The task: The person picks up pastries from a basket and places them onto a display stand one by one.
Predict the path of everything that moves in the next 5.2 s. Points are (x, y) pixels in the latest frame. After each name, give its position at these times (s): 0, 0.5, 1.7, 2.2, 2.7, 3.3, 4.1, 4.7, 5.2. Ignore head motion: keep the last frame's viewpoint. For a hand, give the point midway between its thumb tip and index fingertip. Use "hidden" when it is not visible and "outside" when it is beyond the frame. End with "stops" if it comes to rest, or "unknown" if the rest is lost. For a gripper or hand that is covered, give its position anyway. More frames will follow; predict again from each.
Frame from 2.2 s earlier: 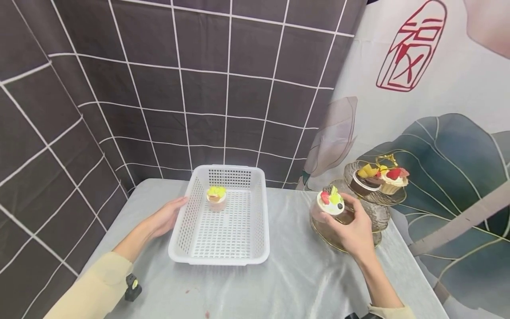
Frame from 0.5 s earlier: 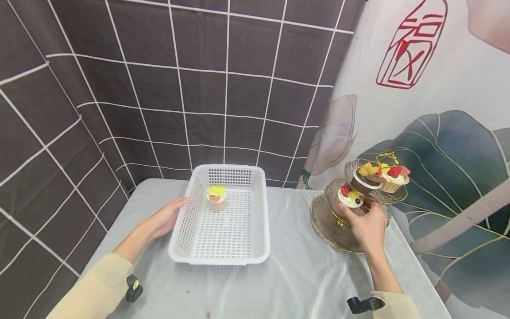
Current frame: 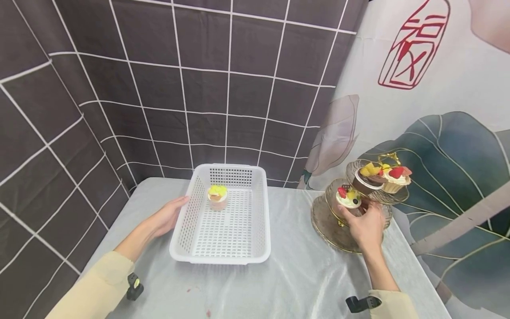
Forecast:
right hand: (355, 203) (355, 206) (332, 208) (284, 196) (252, 187) (233, 181) (223, 183) (221, 188) (221, 197)

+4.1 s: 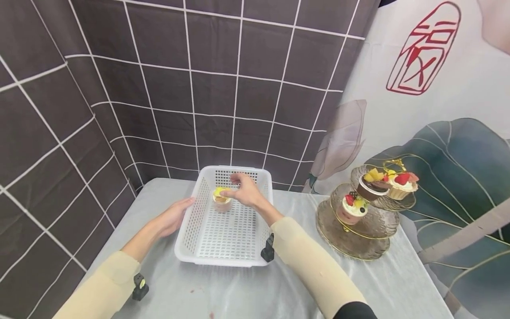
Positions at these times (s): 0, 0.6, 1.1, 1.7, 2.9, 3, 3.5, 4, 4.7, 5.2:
cupcake with yellow fruit topping: (222, 198) (222, 198) (223, 198) (223, 199) (224, 193) (223, 192) (231, 199) (262, 203) (322, 206) (358, 219)
right hand: (228, 185) (227, 190) (226, 199) (225, 200) (226, 192) (226, 192) (235, 199) (266, 204) (328, 209) (364, 222)

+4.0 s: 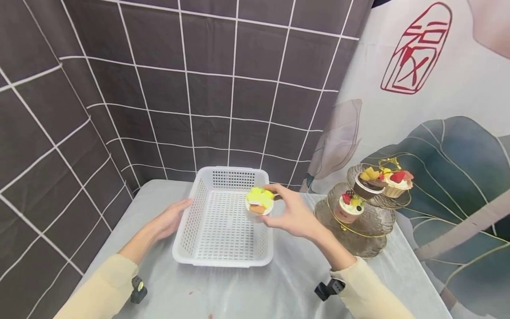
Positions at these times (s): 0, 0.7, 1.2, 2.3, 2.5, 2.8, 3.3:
cupcake with yellow fruit topping: (259, 203) (319, 205) (354, 217) (381, 215) stops
right hand: (264, 204) (326, 208) (360, 221) (389, 215) stops

